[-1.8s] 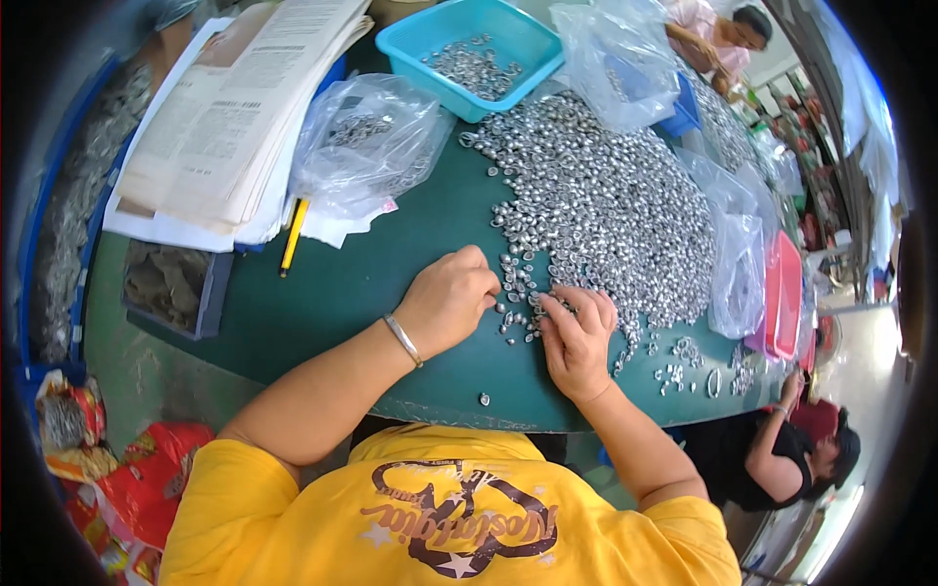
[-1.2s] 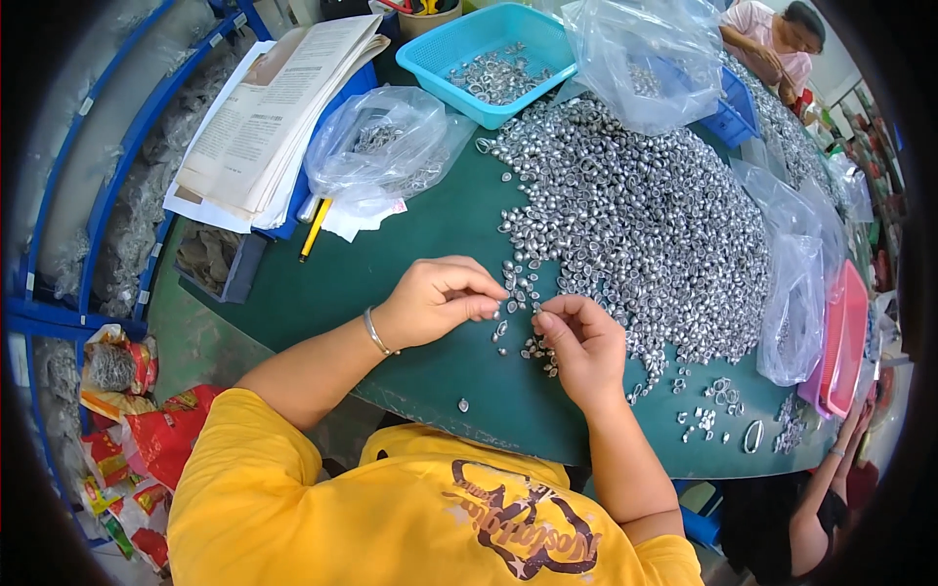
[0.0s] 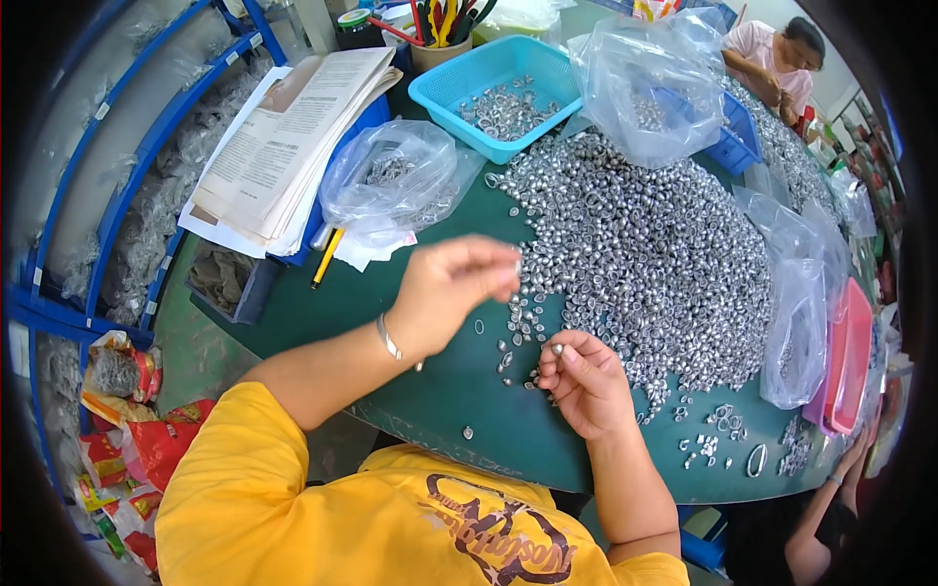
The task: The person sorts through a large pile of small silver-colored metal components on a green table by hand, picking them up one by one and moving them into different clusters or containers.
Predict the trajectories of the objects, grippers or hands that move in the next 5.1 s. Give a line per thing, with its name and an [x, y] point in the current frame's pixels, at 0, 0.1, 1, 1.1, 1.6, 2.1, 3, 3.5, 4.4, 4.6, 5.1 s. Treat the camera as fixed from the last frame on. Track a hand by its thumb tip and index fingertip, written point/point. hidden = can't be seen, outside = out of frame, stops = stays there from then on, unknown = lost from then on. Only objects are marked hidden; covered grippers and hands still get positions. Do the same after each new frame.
small silver metal piece: [517, 268] [511, 169] hidden hidden hidden hidden hidden hidden hidden hidden hidden
handful of silver metal pieces: hidden hidden hidden [458, 281] [498, 336] [504, 333] [489, 324] [496, 343] hidden hidden hidden
left hand: [506, 274]/[511, 258] [500, 180]/[501, 165] [497, 276]/[498, 261] [486, 289]/[489, 277] [514, 352]/[516, 339] [520, 347]/[530, 321] [526, 351]/[530, 329] [525, 353]/[525, 342] [504, 297]/[510, 295] [501, 298]/[508, 295] [508, 289]/[508, 285]
right hand: [569, 349]/[556, 339] [574, 342]/[560, 334] [584, 327]/[579, 324] [555, 330]/[555, 326] [544, 345]/[543, 337] [558, 353]/[552, 347] [540, 349]/[540, 341] [538, 355]/[530, 328] [556, 318]/[549, 312] [568, 318]/[562, 308] [545, 301]/[556, 301]

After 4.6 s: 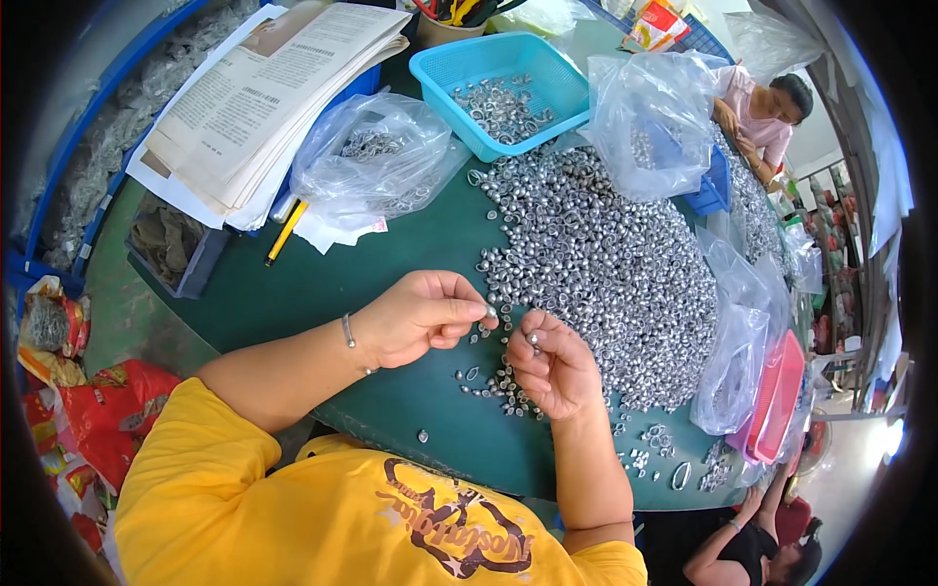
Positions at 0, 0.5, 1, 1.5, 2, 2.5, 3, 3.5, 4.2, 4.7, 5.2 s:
handful of silver metal pieces: hidden hidden hidden [477, 315] [450, 281] [456, 274] hidden hidden [451, 284] [452, 292] [482, 207]
left hand: [474, 306]/[481, 304] [475, 293]/[474, 288] [480, 311]/[478, 303] [500, 336]/[508, 324] [458, 257]/[460, 259] [478, 283]/[481, 274] [483, 292]/[485, 282] [505, 314]/[515, 320] [467, 262]/[461, 266] [470, 270]/[466, 273] [495, 210]/[495, 206]
right hand: [536, 334]/[532, 324] [507, 308]/[516, 309] [515, 313]/[520, 308] [520, 340]/[521, 329] [511, 311]/[511, 306] [510, 314]/[509, 304] [522, 352]/[533, 343] [590, 360]/[578, 346] [553, 273]/[551, 268] [543, 309]/[548, 294] [611, 328]/[595, 329]

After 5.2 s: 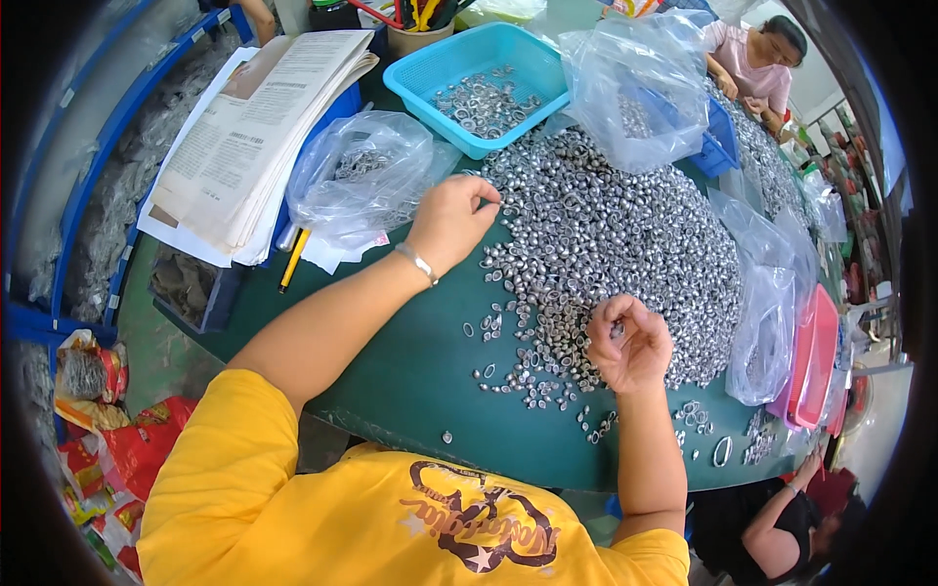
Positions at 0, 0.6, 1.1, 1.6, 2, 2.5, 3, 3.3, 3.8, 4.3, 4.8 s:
handful of silver metal pieces: [478, 204] hidden hidden [479, 298] hidden hidden hidden [493, 326] [501, 328] [500, 342] [485, 330]
small silver metal piece: hidden hidden [565, 327] [595, 336] hidden hidden hidden hidden hidden hidden hidden
small silver metal piece: hidden hidden hidden hidden hidden hidden hidden hidden [567, 353] [633, 351] hidden
left hand: [492, 205]/[491, 201] [508, 278]/[509, 283] [511, 296]/[510, 310] [493, 273]/[491, 281] [523, 279]/[519, 275] [498, 267]/[491, 266] [500, 288]/[496, 284] [534, 343]/[534, 337] [522, 336]/[531, 331] [522, 352]/[532, 346] [493, 298]/[493, 318]
right hand: [625, 308]/[608, 311] [559, 284]/[560, 282] [567, 321]/[555, 323] [602, 314]/[590, 314] [555, 294]/[554, 293] [570, 324]/[561, 322] [583, 345]/[582, 343] [574, 346]/[580, 338] [574, 358]/[575, 348] [638, 352]/[634, 342] [562, 358]/[565, 353]

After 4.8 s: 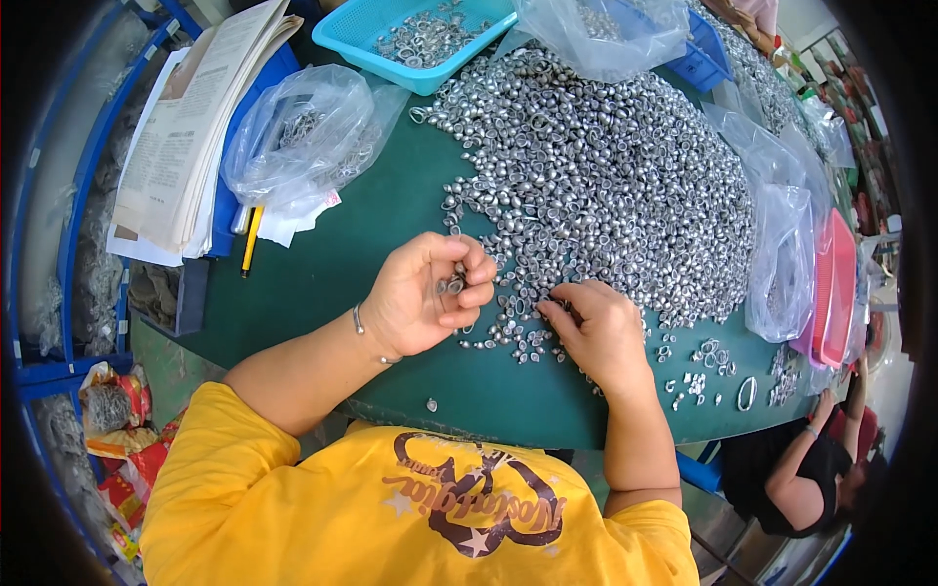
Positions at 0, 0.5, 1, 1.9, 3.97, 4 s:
small silver metal piece: hidden [557, 319] [592, 314] hidden hidden hidden
left hand: [460, 243]/[462, 266] [500, 311]/[501, 299] [510, 316]/[516, 311] [461, 259]/[468, 261] [499, 247]/[497, 255] [495, 246]/[494, 256]
right hand: [556, 303]/[559, 297] [560, 317]/[551, 312] [594, 311]/[581, 307] [581, 313]/[578, 305] [545, 266]/[535, 254] [547, 268]/[536, 257]

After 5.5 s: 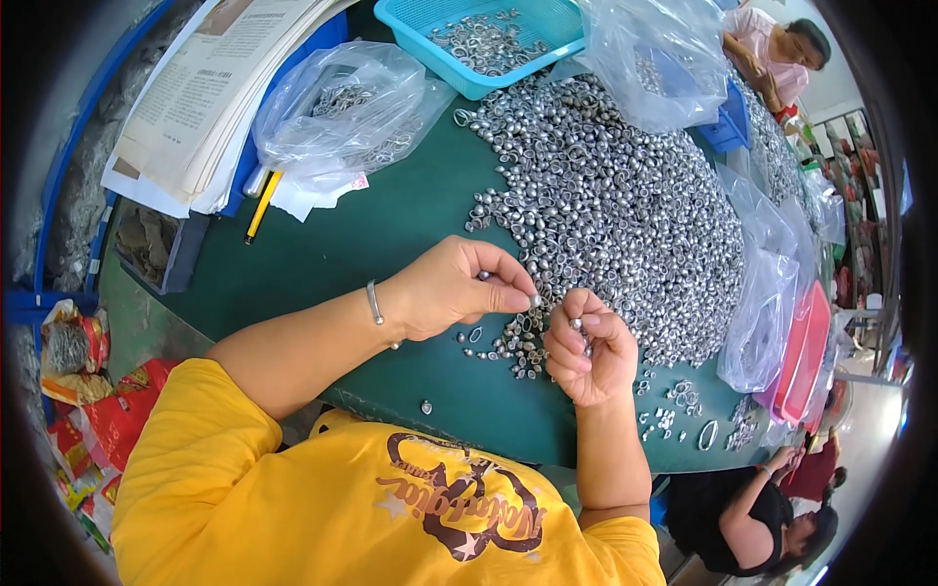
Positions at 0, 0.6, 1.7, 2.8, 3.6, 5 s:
handful of silver metal pieces: [482, 275] [476, 293] [475, 303] hidden hidden hidden
small silver metal piece: [576, 324] [583, 323] [533, 330] hidden hidden hidden
left hand: [521, 302]/[524, 295] [517, 333]/[522, 321] [519, 332]/[527, 322] [498, 54]/[479, 75] [515, 281]/[519, 279] [512, 301]/[515, 294]
right hand: [590, 313]/[579, 309] [600, 318]/[587, 311] [532, 341]/[536, 327] [588, 304]/[580, 300] [548, 340]/[552, 335] [530, 292]/[531, 285]

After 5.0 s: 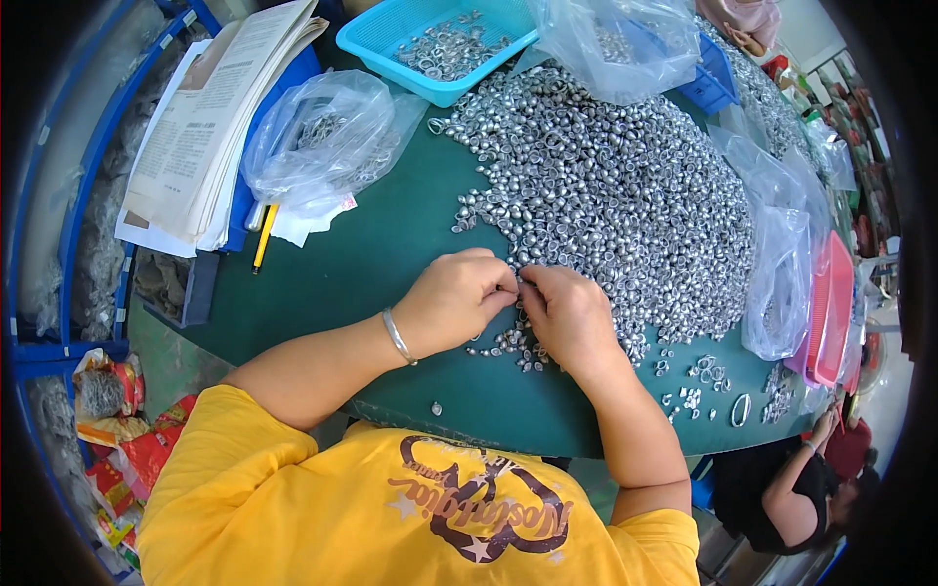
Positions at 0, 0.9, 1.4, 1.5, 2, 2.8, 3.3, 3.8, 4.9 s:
left hand: [511, 297]/[512, 289] [514, 293]/[521, 304] [455, 206]/[466, 208] [465, 212]/[474, 211] [482, 220]/[484, 216] [482, 233]/[474, 227] [505, 255]/[512, 262] [457, 197]/[472, 192] [470, 224]/[459, 218]
right hand: [528, 286]/[530, 279] [566, 322]/[565, 306] [522, 256]/[527, 250] [521, 254]/[523, 251] [549, 276]/[541, 264] [536, 228]/[539, 236] [564, 245]/[551, 250] [533, 225]/[529, 238] [560, 263]/[549, 270]

